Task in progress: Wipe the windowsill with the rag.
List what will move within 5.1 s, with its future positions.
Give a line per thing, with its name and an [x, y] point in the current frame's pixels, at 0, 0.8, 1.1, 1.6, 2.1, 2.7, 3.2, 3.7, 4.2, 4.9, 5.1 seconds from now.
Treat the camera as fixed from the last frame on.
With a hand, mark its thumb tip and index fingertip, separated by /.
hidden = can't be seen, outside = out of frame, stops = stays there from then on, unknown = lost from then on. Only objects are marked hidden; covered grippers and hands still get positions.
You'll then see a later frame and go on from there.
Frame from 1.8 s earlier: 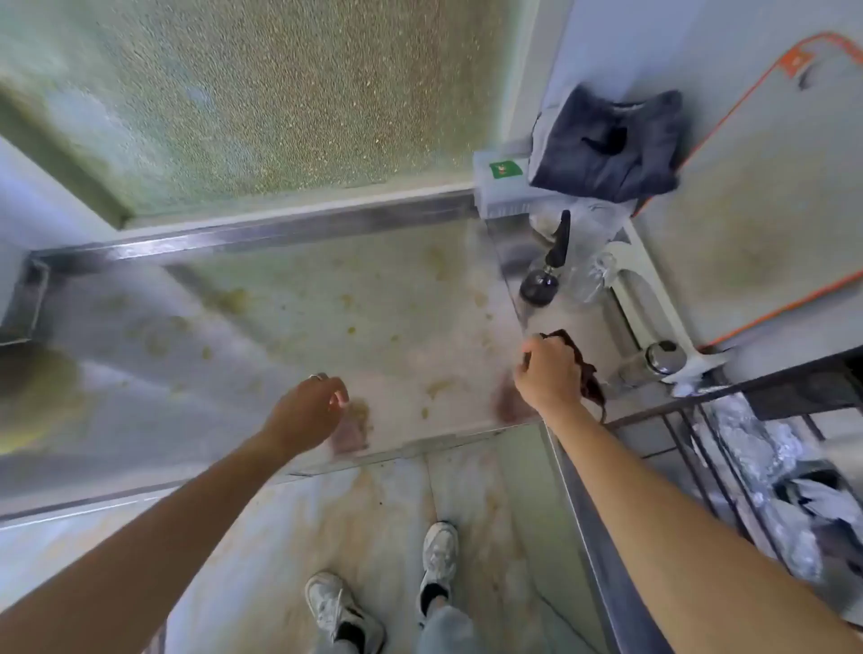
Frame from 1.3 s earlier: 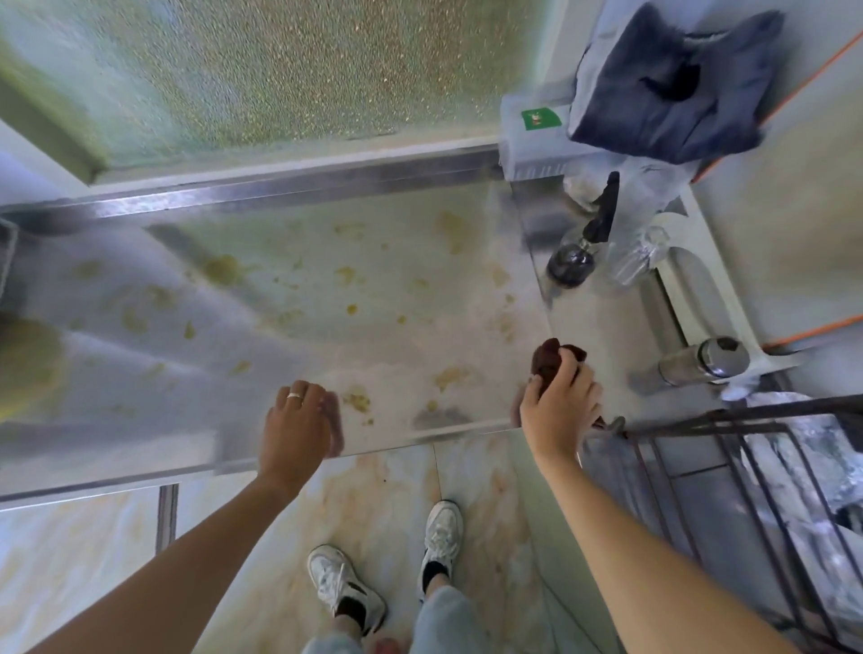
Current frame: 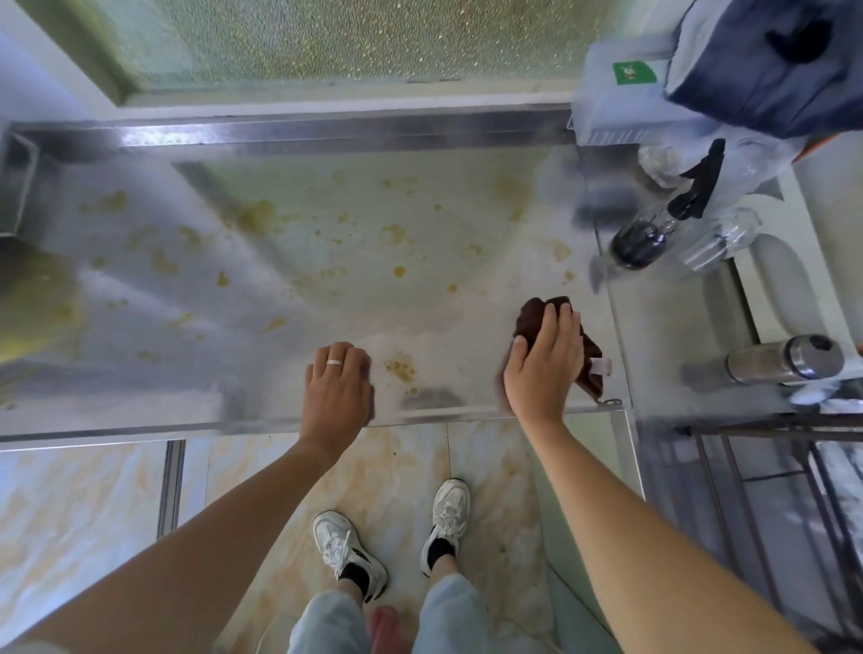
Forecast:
dark brown rag: [558, 342] [402, 373] [427, 332] [605, 350] [560, 246] [542, 249] [475, 214] [564, 249] [436, 211] [505, 213] [404, 187]
left hand: [354, 380]/[359, 371] [328, 384]/[339, 369] [337, 378]/[343, 372] [434, 388]/[446, 370] [439, 380]/[449, 355] [439, 339]/[445, 309] [449, 338]/[453, 289] [452, 346]/[451, 293] [451, 341]/[453, 294] [452, 349]/[455, 302] [453, 347]/[457, 301]
right hand: [525, 340]/[552, 311] [367, 393]/[366, 356] [399, 342]/[389, 307] [578, 354]/[592, 324] [523, 252]/[535, 219] [534, 268]/[539, 234] [465, 213]/[474, 177] [564, 250]/[576, 218] [431, 210]/[432, 177] [494, 215]/[506, 183] [401, 194]/[393, 160]

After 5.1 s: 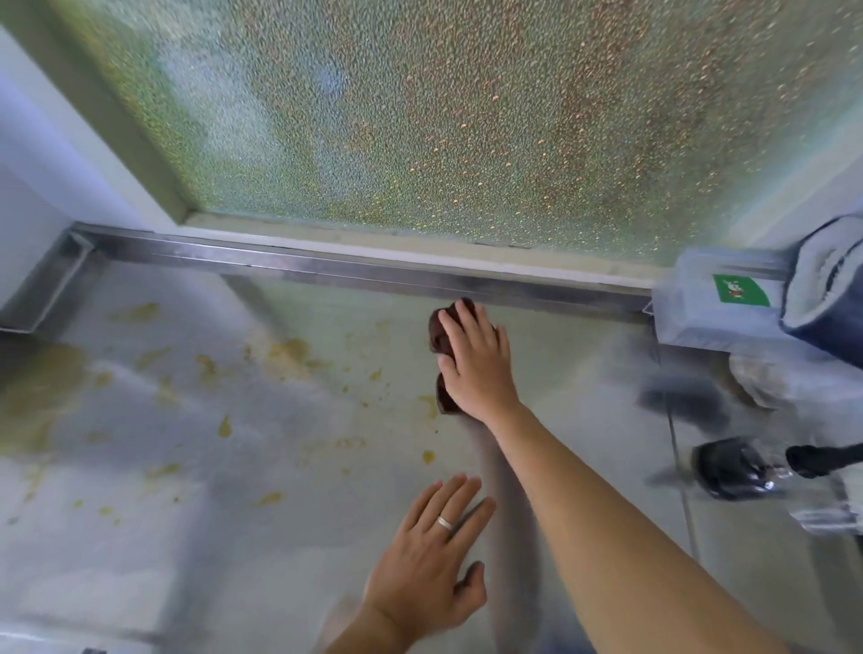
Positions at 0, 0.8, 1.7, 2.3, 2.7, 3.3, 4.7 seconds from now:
dark brown rag: [450, 348] [473, 401] [414, 452] [252, 450] [411, 401] [271, 440] [214, 326]
left hand: [478, 579]/[492, 510] [339, 546]/[328, 492] [251, 554]/[241, 510] [234, 555]/[223, 511] [244, 553]/[233, 507] [273, 467]/[268, 423] [219, 324]/[183, 301]
right hand: [445, 356]/[443, 316] [460, 436]/[473, 390] [393, 493]/[413, 443] [280, 470]/[252, 432] [401, 432]/[419, 388] [407, 442]/[421, 408] [336, 376]/[363, 354]

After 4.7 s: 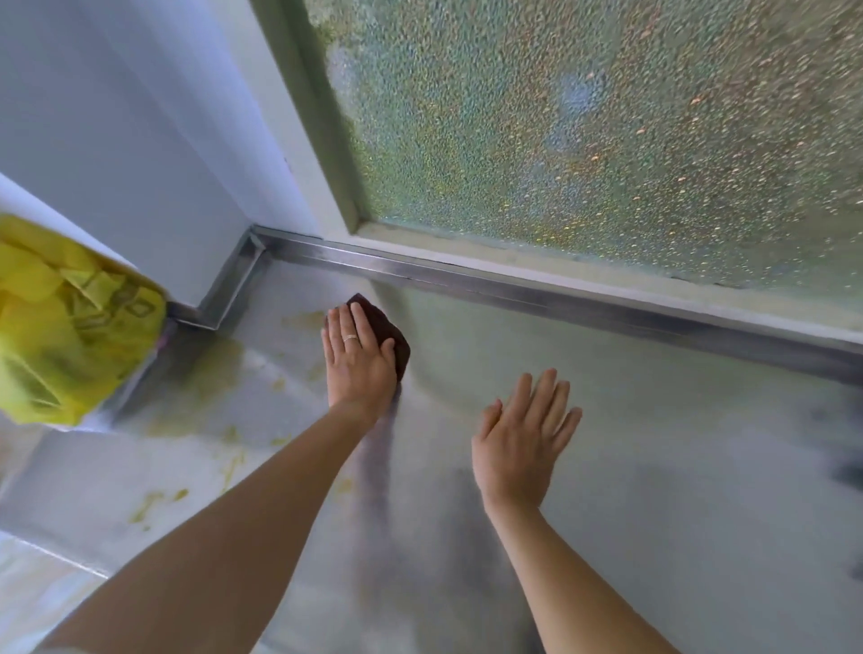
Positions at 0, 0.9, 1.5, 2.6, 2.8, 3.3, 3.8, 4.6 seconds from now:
dark brown rag: [379, 340] [281, 316] [304, 301] [320, 398] [300, 345] [327, 463] [220, 410] [231, 499]
left hand: [386, 339]/[351, 311] [288, 328]/[271, 298] [304, 309]/[295, 270] [323, 412]/[319, 366] [303, 354]/[296, 315] [334, 497]/[341, 441] [219, 425]/[214, 379] [222, 527]/[242, 477]
right hand: [504, 409]/[529, 387] [505, 406]/[529, 387] [502, 408]/[529, 386] [428, 485]/[452, 446] [430, 485]/[455, 446] [428, 487]/[455, 448] [350, 502]/[373, 467] [348, 508]/[374, 472]

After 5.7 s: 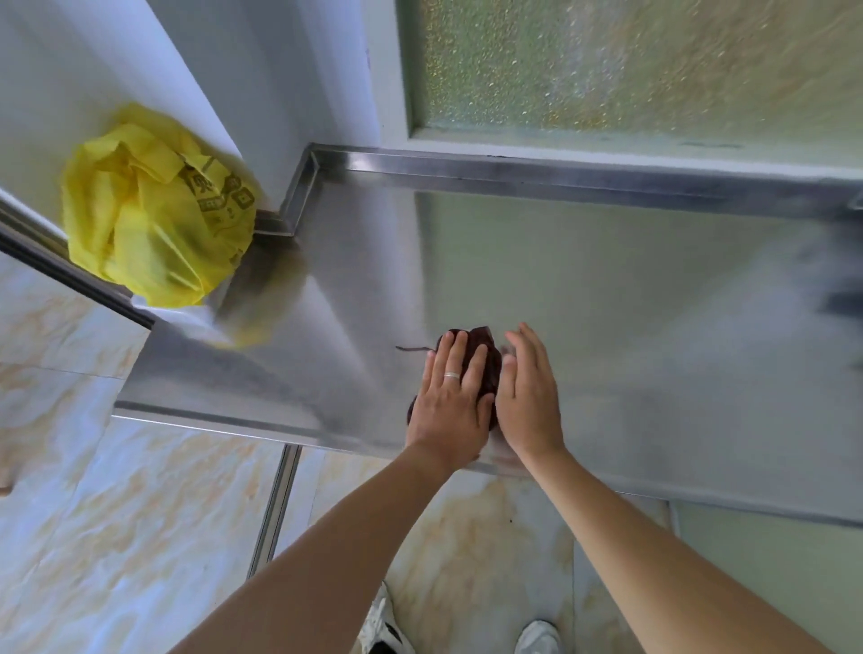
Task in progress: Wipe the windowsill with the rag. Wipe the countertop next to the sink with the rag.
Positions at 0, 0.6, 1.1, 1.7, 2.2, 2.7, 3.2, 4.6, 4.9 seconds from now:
dark brown rag: [468, 371] [521, 375] [662, 343] [523, 413] [828, 437] [814, 362] [674, 376] hidden hidden
left hand: [484, 391]/[476, 350] [425, 376]/[401, 337] [426, 378]/[400, 338] [439, 386]/[430, 347] [596, 397]/[584, 359] stops
right hand: [514, 356]/[510, 335] [501, 361]/[514, 328] [651, 330]/[664, 306] [505, 409]/[489, 377] [836, 428]/[826, 394] [805, 343]/[811, 318] [658, 365]/[649, 337] unknown

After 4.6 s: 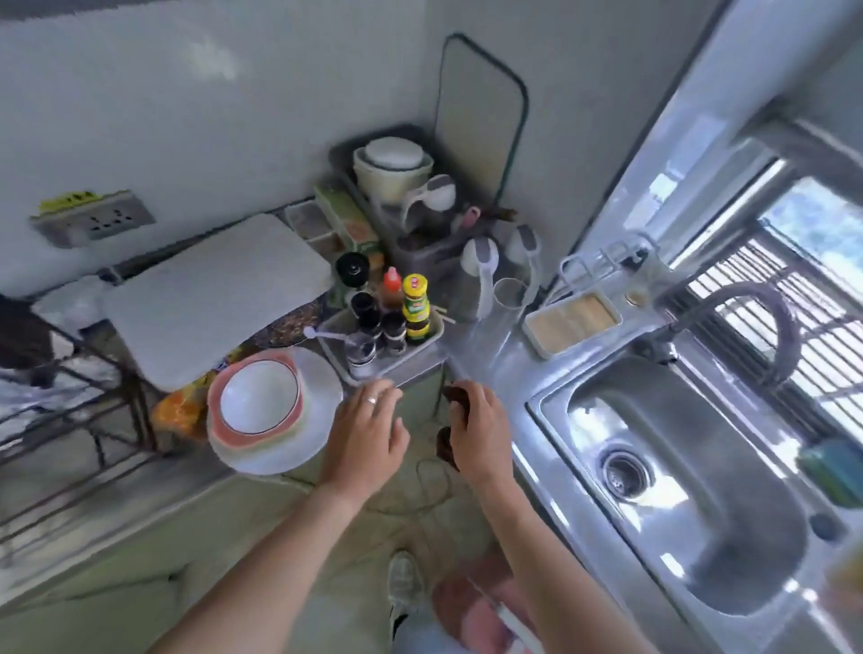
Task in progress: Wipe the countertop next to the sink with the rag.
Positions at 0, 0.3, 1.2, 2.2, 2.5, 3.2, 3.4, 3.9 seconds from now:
dark brown rag: [456, 421] [541, 443] [613, 541] outside outside outside outside outside
left hand: [394, 423]/[396, 400] [483, 423]/[494, 393] [572, 505]/[574, 482] outside/[765, 634] outside/[765, 633] outside/[793, 640] outside/[793, 638] outside
right hand: [459, 405]/[453, 392] [534, 437]/[542, 415] [597, 552]/[611, 511] outside/[841, 653] [810, 651]/[832, 626] outside outside/[855, 635] outside

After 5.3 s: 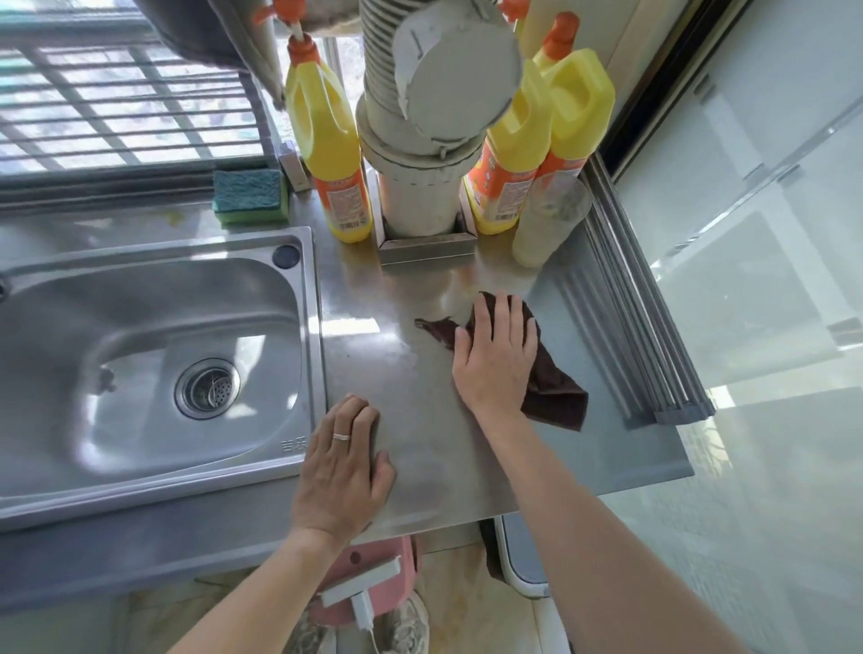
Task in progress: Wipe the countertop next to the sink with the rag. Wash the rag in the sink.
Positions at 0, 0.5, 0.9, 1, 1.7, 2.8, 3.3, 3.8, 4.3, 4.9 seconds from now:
dark brown rag: [529, 367] [513, 384] [548, 445] [509, 460] [407, 328] [108, 378] [78, 327] [89, 336] [83, 355] [60, 345]
left hand: [379, 459]/[372, 423] [364, 454]/[359, 441] [369, 451]/[363, 435] [368, 449]/[362, 433] [359, 456]/[354, 430] outside/[10, 357] [15, 282]/[38, 290] [16, 287]/[5, 289] [61, 331]/[128, 345] [54, 334]/[63, 345]
right hand: [466, 329]/[485, 301] [451, 392]/[446, 349] [496, 438]/[519, 393] [444, 449]/[458, 396] [333, 327]/[333, 291] [81, 324]/[93, 337] [74, 268]/[57, 295] [82, 279]/[69, 301] [43, 323]/[46, 323] [49, 343]/[74, 346]

